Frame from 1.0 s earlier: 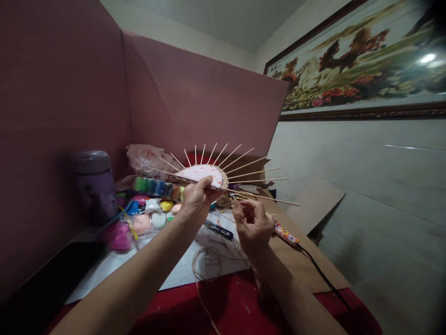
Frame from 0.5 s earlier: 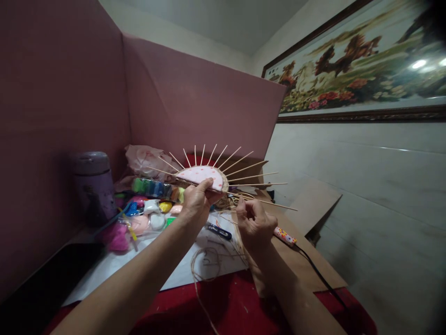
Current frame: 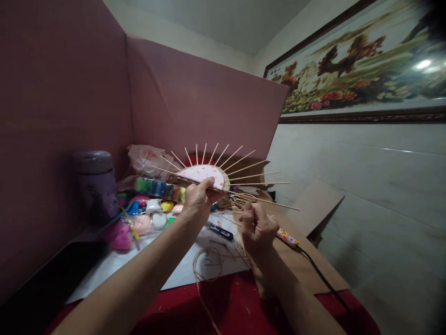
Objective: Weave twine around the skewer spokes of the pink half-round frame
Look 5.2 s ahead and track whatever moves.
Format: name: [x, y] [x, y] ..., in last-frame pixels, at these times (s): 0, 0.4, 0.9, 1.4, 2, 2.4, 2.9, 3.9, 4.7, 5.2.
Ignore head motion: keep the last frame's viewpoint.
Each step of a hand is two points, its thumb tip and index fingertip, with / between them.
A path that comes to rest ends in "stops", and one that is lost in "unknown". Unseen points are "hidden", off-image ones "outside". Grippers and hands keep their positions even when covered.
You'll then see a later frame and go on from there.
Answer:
pink half-round frame with skewer spokes: [206, 176] [206, 176] [208, 177] [211, 176] [211, 176] [212, 173] [216, 174] [205, 167] [200, 166] [208, 172]
left hand: [215, 178]/[210, 176] [215, 179]/[211, 175] [217, 179]/[213, 177] [220, 180]/[216, 178] [220, 181]/[216, 178] [219, 178]/[216, 176] [222, 180]/[220, 178] [210, 173]/[209, 171] [202, 173]/[202, 169] [208, 176]/[212, 174]
right hand: [244, 207]/[244, 215] [239, 204]/[240, 200] [247, 203]/[245, 202] [251, 207]/[247, 202] [249, 204]/[245, 202] [249, 204]/[247, 202] [249, 208]/[247, 211] [249, 210]/[245, 209] [268, 203]/[269, 204] [257, 192]/[256, 193]

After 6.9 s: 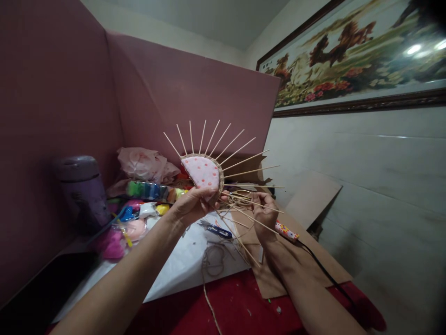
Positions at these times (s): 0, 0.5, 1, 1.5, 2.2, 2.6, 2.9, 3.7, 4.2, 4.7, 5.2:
pink half-round frame with skewer spokes: [203, 172] [203, 171] [200, 174] [193, 174] [187, 179] [193, 181] [192, 182] [193, 182] [187, 178] [184, 176] [178, 174]
left hand: [216, 191]/[221, 187] [215, 186]/[220, 187] [211, 184]/[218, 185] [204, 181]/[209, 181] [204, 182]/[210, 182] [209, 185]/[217, 187] [209, 185]/[217, 187] [208, 184]/[217, 187] [202, 181]/[210, 185] [196, 179]/[204, 182] [189, 176]/[199, 177]
right hand: [254, 194]/[251, 192] [253, 194]/[252, 191] [253, 194]/[250, 197] [252, 195]/[247, 197] [234, 211]/[232, 206] [227, 215]/[224, 210] [227, 215]/[225, 212] [226, 216]/[224, 212] [236, 209]/[237, 203] [266, 192]/[254, 190] [246, 196]/[238, 197]

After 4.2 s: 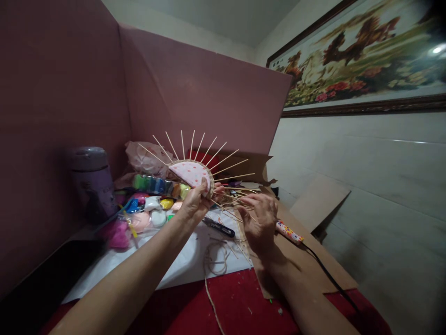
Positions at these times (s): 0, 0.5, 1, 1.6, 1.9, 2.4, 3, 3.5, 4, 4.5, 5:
pink half-round frame with skewer spokes: [192, 174] [190, 172] [184, 169] [208, 174] [211, 175] [209, 171] [203, 169] [203, 170] [204, 171] [201, 173] [195, 171]
colorful patterned hot glue gun: [286, 231] [286, 231] [286, 231] [286, 231] [286, 231] [286, 231] [286, 231] [286, 231] [286, 231] [286, 231] [281, 224]
left hand: [208, 178]/[215, 182] [201, 175]/[209, 178] [194, 172]/[205, 173] [218, 184]/[225, 190] [223, 195]/[227, 192] [222, 189]/[228, 191] [219, 184]/[228, 187] [220, 184]/[229, 186] [221, 185]/[227, 187] [217, 184]/[223, 186] [213, 183]/[216, 182]
right hand: [241, 207]/[242, 201] [273, 192]/[259, 189] [252, 195]/[243, 196] [242, 199]/[241, 202] [242, 200]/[240, 203] [238, 203]/[238, 207] [236, 205]/[233, 210] [234, 207]/[230, 209] unknown

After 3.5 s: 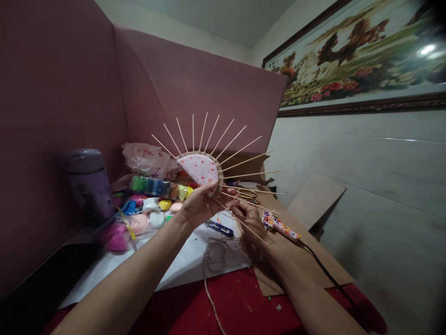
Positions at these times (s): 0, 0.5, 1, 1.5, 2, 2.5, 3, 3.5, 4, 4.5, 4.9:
pink half-round frame with skewer spokes: [201, 170] [202, 171] [199, 173] [193, 172] [191, 173] [193, 173] [200, 173] stops
colorful patterned hot glue gun: [277, 224] [277, 224] [277, 224] [276, 220] [275, 218] [299, 201] [256, 206] [254, 204] stops
left hand: [218, 184]/[227, 186] [218, 185]/[224, 186] [215, 184]/[220, 186] [211, 183]/[214, 182] [209, 183]/[213, 183] [210, 184]/[213, 184] [217, 187]/[220, 188] stops

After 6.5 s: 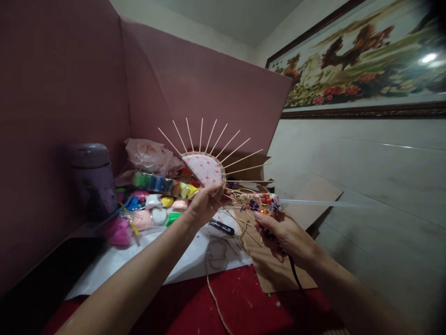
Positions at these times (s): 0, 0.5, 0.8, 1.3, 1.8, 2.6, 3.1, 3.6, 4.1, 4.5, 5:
pink half-round frame with skewer spokes: [206, 170] [205, 170] [204, 170] [204, 170] [205, 170] [197, 167] [202, 166] [211, 166] stops
colorful patterned hot glue gun: [261, 204] [262, 204] [261, 203] [262, 203] [265, 201] [306, 200] [270, 222] [276, 227] stops
left hand: [222, 186]/[226, 187] [222, 186]/[225, 187] [222, 185]/[225, 186] [221, 185]/[224, 186] [221, 186]/[225, 187] [216, 180]/[220, 181] [219, 178]/[224, 180] [225, 179]/[233, 181] [225, 182]/[233, 185] stops
right hand: [255, 212]/[259, 229] [255, 211]/[259, 228] [254, 211]/[259, 227] [255, 211]/[257, 227] [257, 209]/[258, 224] [292, 205]/[293, 211] [269, 218]/[265, 211] [245, 198]/[245, 206] [256, 195]/[249, 202] [252, 195]/[248, 202] [247, 194]/[247, 199]

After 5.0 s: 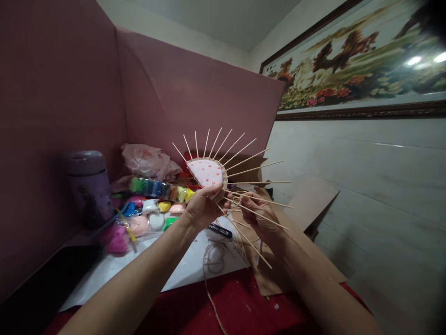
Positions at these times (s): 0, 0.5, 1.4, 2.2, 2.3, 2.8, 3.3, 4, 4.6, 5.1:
pink half-round frame with skewer spokes: [208, 173] [207, 173] [207, 172] [203, 172] [202, 172] [204, 172] [209, 173] [216, 175] stops
left hand: [222, 187]/[228, 190] [222, 187]/[228, 190] [221, 187]/[228, 191] [216, 185]/[222, 188] [215, 186]/[221, 188] [217, 187]/[222, 190] [215, 181]/[221, 189] [221, 185]/[226, 189] stops
right hand: [243, 197]/[243, 202] [241, 198]/[242, 206] [245, 199]/[245, 203] [269, 193]/[266, 197] [272, 193]/[270, 196] [281, 189]/[283, 186] [262, 189]/[264, 186] [249, 193]/[250, 191] [244, 199]/[245, 199] [260, 200]/[259, 199]

